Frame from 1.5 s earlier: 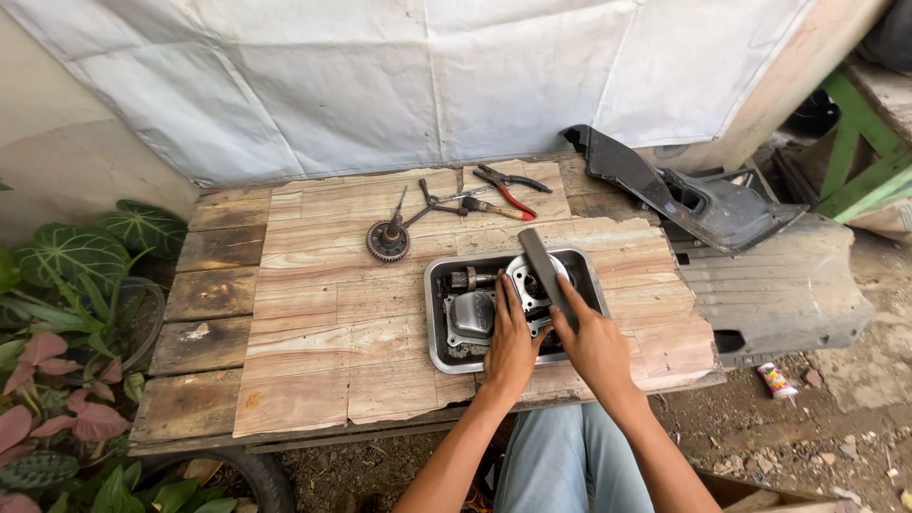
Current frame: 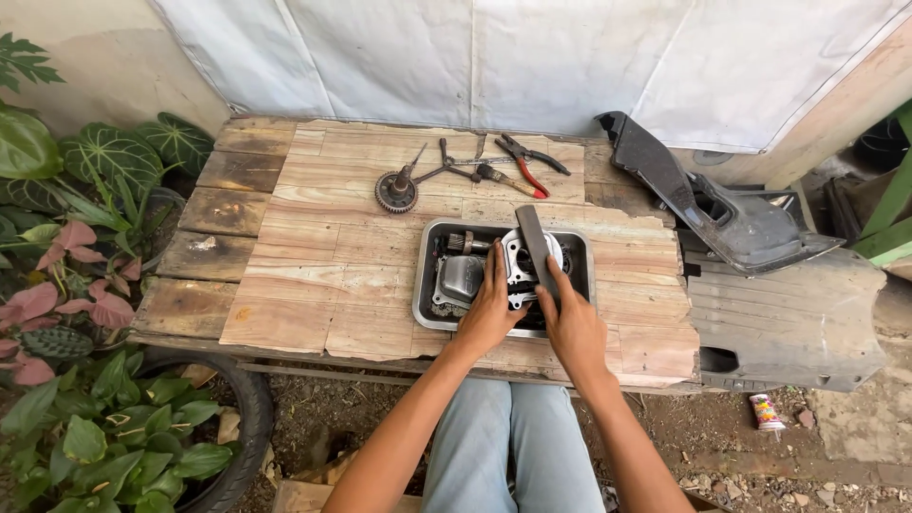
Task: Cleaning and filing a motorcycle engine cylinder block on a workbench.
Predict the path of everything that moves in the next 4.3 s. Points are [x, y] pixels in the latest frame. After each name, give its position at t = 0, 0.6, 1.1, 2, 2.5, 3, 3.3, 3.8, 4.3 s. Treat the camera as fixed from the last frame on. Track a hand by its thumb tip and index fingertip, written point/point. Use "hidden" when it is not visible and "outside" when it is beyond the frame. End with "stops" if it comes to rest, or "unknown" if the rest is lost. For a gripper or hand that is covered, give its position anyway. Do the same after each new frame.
long flat grey file: [540, 256] [551, 301] [536, 236] [543, 261] [536, 240] [524, 234] [533, 262] [540, 256] [554, 253]
right hand: [538, 291]/[547, 261] [548, 341]/[556, 309] [536, 268]/[543, 241] [543, 294]/[551, 265] [535, 271]/[545, 243] [526, 264]/[533, 236] [535, 297]/[542, 265] [542, 289]/[550, 258] [551, 287]/[561, 255]

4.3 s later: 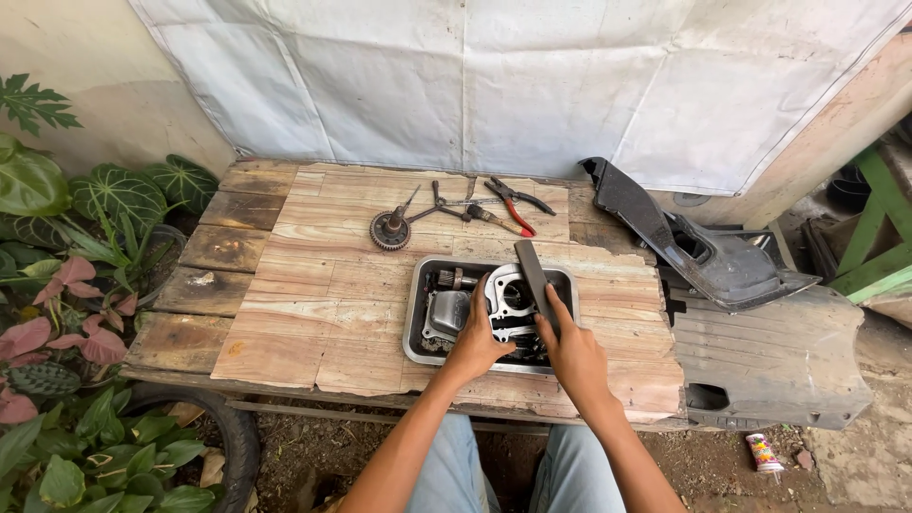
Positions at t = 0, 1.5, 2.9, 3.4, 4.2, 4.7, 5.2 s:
long flat grey file: [539, 288] [521, 278] [528, 283] [540, 280] [520, 288] [527, 301] [523, 297]
left hand: [508, 345]/[484, 276] [510, 343]/[486, 276] [508, 342]/[484, 277] [507, 342]/[483, 275] [511, 341]/[485, 273] [498, 304]/[481, 275] [499, 305]/[482, 276]
right hand: [536, 320]/[546, 290] [514, 303]/[525, 275] [523, 312]/[532, 280] [535, 307]/[546, 277] [518, 316]/[526, 284] [516, 330]/[527, 299] [521, 331]/[532, 299]

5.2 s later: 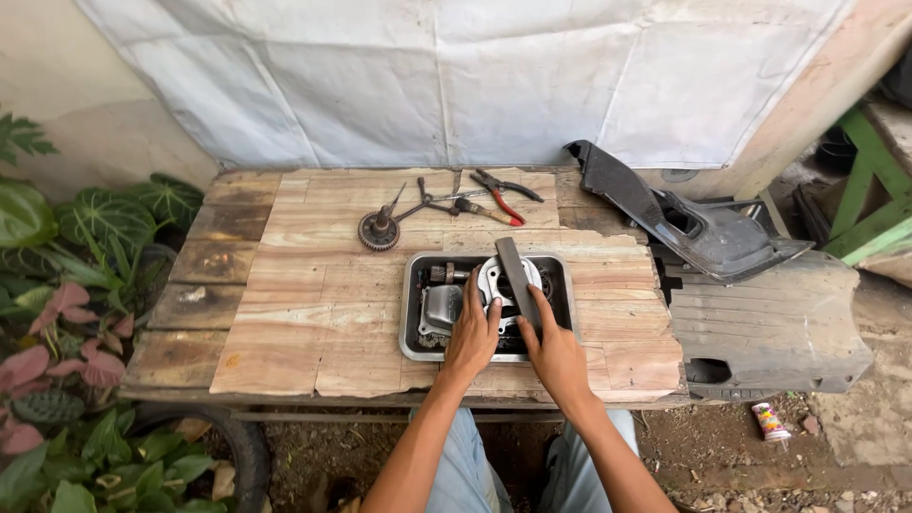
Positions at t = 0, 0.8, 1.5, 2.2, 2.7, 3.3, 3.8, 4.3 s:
long flat grey file: [519, 286] [528, 305] [518, 300] [527, 297] [524, 301] [525, 298] [530, 294] [520, 294]
right hand: [520, 321]/[528, 288] [527, 340]/[539, 306] [516, 334]/[528, 300] [525, 331]/[537, 298] [523, 335]/[535, 303] [526, 333]/[537, 302] [528, 330]/[540, 296] [517, 329]/[530, 295]

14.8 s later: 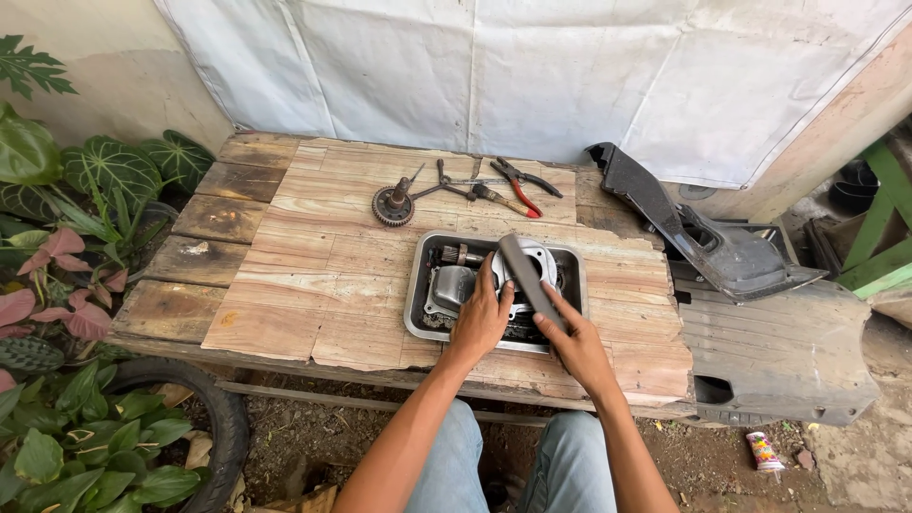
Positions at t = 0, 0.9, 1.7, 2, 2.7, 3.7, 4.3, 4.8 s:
left hand: [508, 281]/[490, 256] [505, 281]/[490, 256] [511, 282]/[491, 256] [530, 305]/[490, 254] [514, 325]/[486, 250] [525, 318]/[497, 252] stops

